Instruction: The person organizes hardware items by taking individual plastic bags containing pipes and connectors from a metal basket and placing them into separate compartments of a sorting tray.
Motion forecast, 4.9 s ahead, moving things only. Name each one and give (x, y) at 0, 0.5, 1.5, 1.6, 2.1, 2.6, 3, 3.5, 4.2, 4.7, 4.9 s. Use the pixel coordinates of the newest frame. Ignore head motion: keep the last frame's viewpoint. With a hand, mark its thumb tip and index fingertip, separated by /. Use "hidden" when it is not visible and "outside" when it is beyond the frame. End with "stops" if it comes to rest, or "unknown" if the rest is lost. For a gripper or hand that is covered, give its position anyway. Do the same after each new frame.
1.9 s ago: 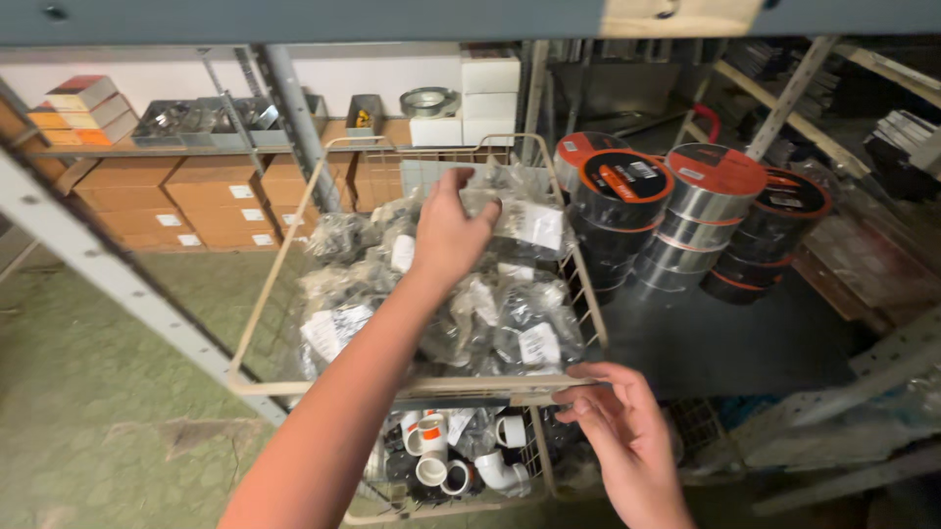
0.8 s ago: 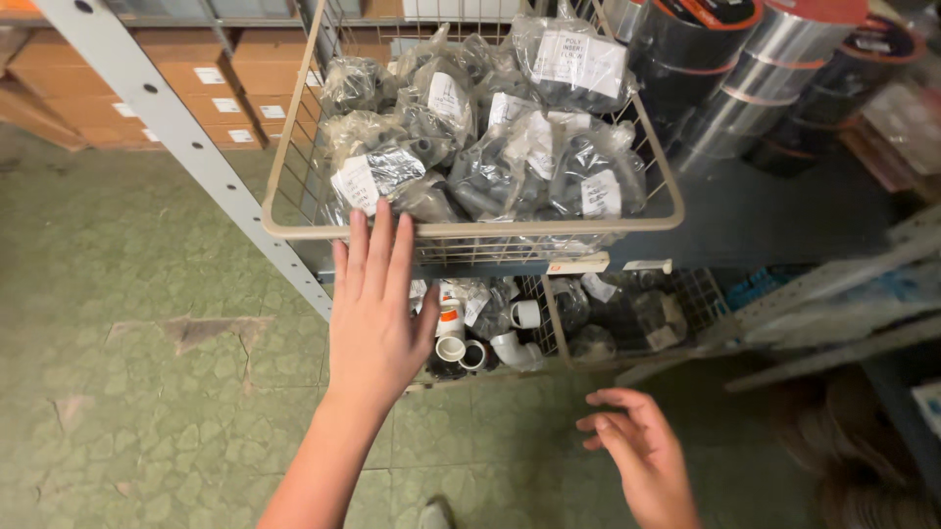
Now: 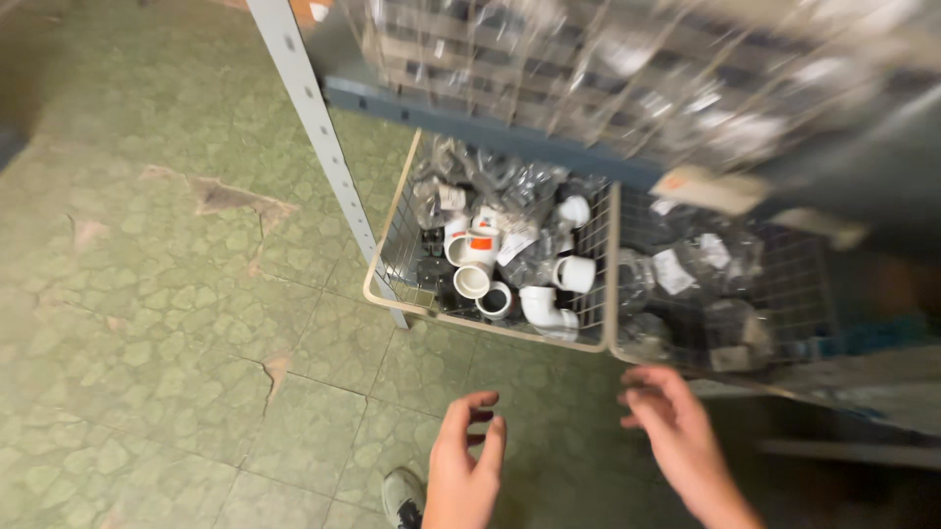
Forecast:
clear bag of gray elbow fittings with white label: (532, 188) (532, 188) (569, 219) (557, 249) (581, 364) (654, 491) (579, 384) (501, 252) outside outside outside
left hand: (497, 421)/(499, 401) (469, 413)/(476, 403) (470, 397)/(478, 391) (488, 391)/(487, 374) (578, 390)/(555, 340) (652, 485)/(608, 397) (609, 387)/(557, 315) (480, 264)/(470, 219) outside outside outside
right hand: (632, 398)/(630, 378) (542, 196)/(556, 179) (599, 217)/(618, 210) (588, 252)/(610, 225) (651, 386)/(626, 289) (681, 456)/(685, 420) (627, 362)/(643, 335) (548, 350)/(591, 223) outside outside outside

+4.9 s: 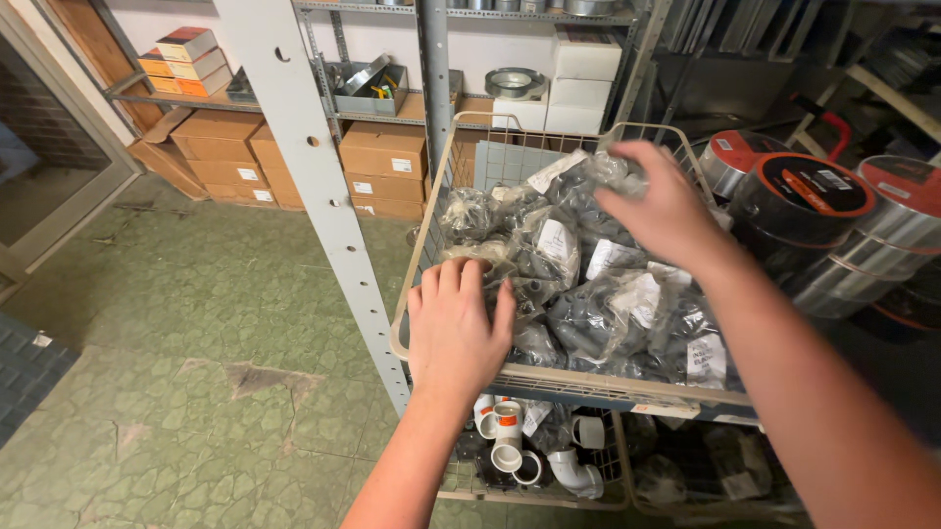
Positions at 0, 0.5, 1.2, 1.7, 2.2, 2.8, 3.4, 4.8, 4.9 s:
clear bag of gray poly insert elbows: (513, 386) (513, 386) (513, 386) (513, 386) (513, 386) (519, 362) (552, 474) outside outside
left hand: (506, 288)/(486, 276) (507, 293)/(487, 279) outside outside outside outside outside/(489, 524) outside outside
right hand: (592, 204)/(609, 155) (720, 367)/(714, 344) (747, 528)/(767, 497) outside (549, 493)/(547, 470) (495, 346)/(524, 327) (564, 452)/(564, 427) outside outside

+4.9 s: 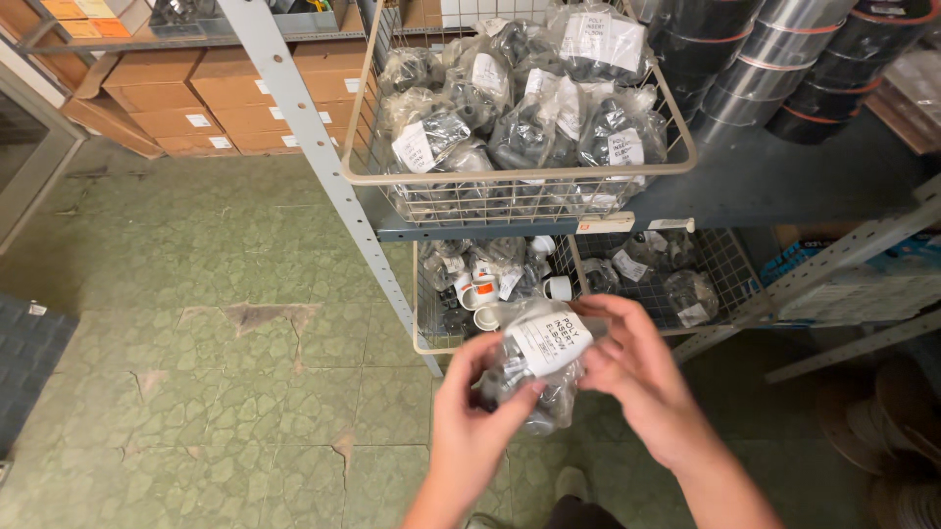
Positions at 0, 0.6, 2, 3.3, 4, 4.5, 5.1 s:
clear bag of gray poly insert elbows: (535, 363) (540, 334) (422, 6) (426, 26) stops
clear labeled bag of gray pipe connectors: (444, 267) (444, 267) (444, 267) (444, 267) (444, 267) (457, 255) (485, 298)
left hand: (538, 388)/(508, 339) (547, 359)/(503, 301) outside (442, 303)/(443, 296) (458, 316)/(442, 300) (454, 284)/(449, 252) (486, 328)/(468, 300)
right hand: (590, 353)/(580, 306) (568, 348)/(551, 290) (652, 311)/(641, 278) (570, 344)/(564, 329) (557, 491)/(551, 471) unknown

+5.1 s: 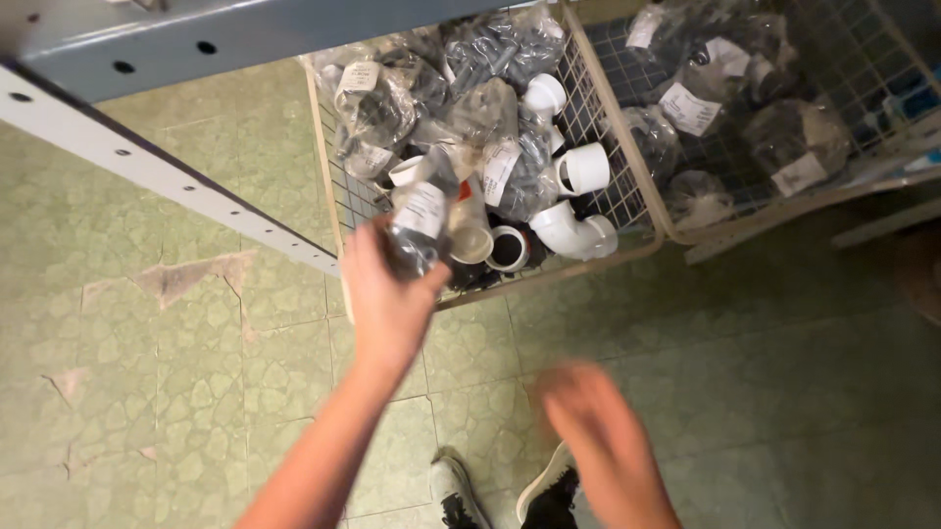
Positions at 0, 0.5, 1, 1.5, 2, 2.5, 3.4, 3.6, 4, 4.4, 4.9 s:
clear labeled bag of gray pipe connectors: (419, 217) (496, 299) (419, 370) (305, 309) outside outside outside stops
left hand: (439, 272)/(394, 227) (492, 397)/(458, 328) (464, 409)/(459, 351) unknown
right hand: (552, 409)/(550, 373) (499, 322)/(505, 283) (451, 516)/(455, 315) (475, 417)/(521, 204) unknown

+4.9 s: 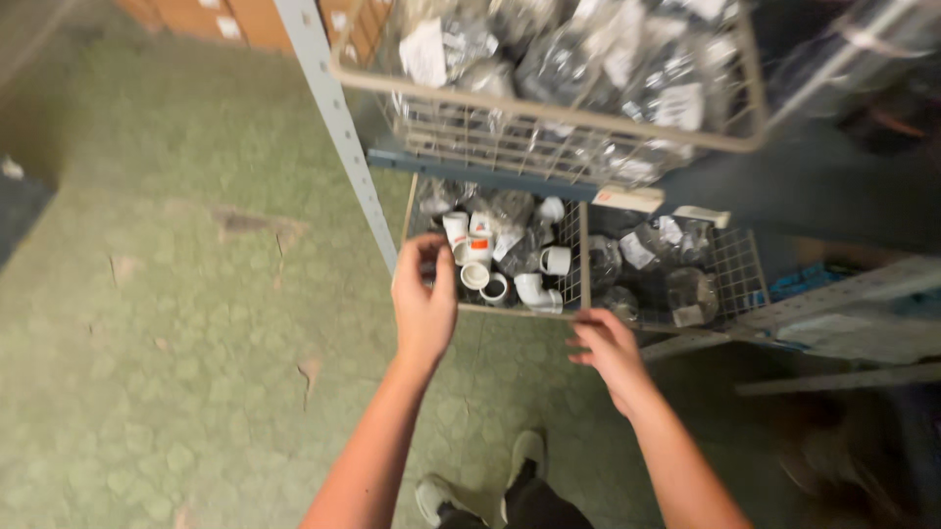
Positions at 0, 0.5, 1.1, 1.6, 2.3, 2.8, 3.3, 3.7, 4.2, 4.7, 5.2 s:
clear bag of gray fittings with wide label: (516, 247) (516, 247) (519, 243) (525, 237) (531, 303) (524, 358) (508, 304) (558, 246) (656, 188) (558, 6) outside
left hand: (444, 251)/(445, 240) (479, 369)/(485, 366) (511, 380)/(518, 378) (517, 384)/(524, 382) (526, 311)/(507, 297) (489, 365)/(481, 328) (492, 311)/(482, 276) (524, 252)/(506, 214) (601, 253)/(570, 203) (565, 22)/outside outside
right hand: (577, 328)/(575, 317) (537, 277)/(541, 267) (502, 248)/(537, 251) (516, 237)/(537, 234) (553, 316)/(549, 291) (547, 364)/(562, 327) (546, 315)/(569, 257) (621, 252)/(624, 195) (678, 207)/(699, 143) (716, 213)/(716, 184) (705, 273)/(701, 255)

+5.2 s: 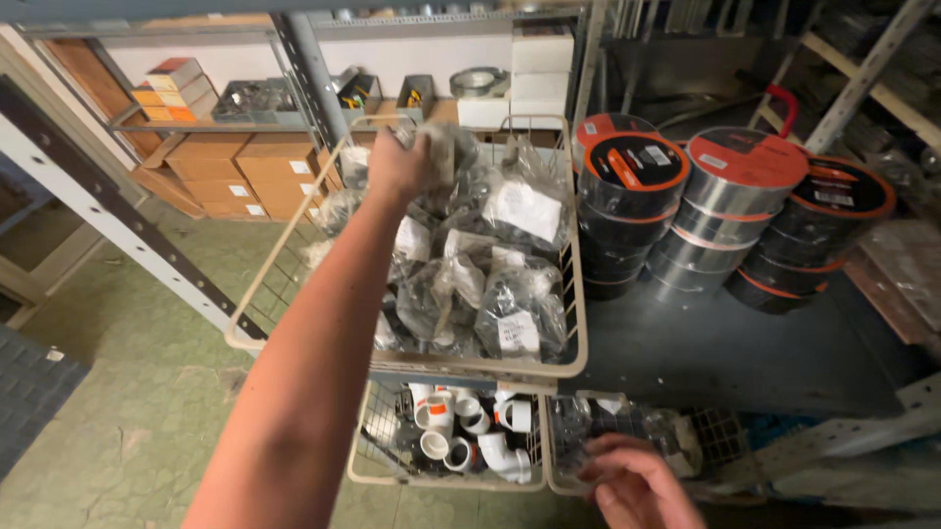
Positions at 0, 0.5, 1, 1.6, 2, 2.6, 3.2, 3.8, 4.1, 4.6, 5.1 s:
clear bag of gray fittings with wide label: (434, 154) (450, 180) stops
cloudy plastic bag of dark fittings: (463, 381) (463, 381) (463, 381) (463, 381) (460, 371) (466, 362) (465, 377) (460, 405) (457, 412) (437, 448) (407, 503)
left hand: (426, 133)/(400, 132) (324, 385)/(323, 372) outside (394, 527)/(395, 526) (408, 481)/(409, 473) (426, 479)/(423, 468) (425, 454)/(425, 440) (456, 427)/(438, 397) (446, 444)/(416, 405) unknown
right hand: (601, 489)/(597, 465) outside/(619, 512) outside outside/(516, 523) (461, 391)/(472, 366) (461, 380)/(477, 349) (471, 392)/(476, 377) (470, 422)/(468, 404) (459, 435)/(463, 410) (457, 460)/(459, 433) outside/(460, 472)

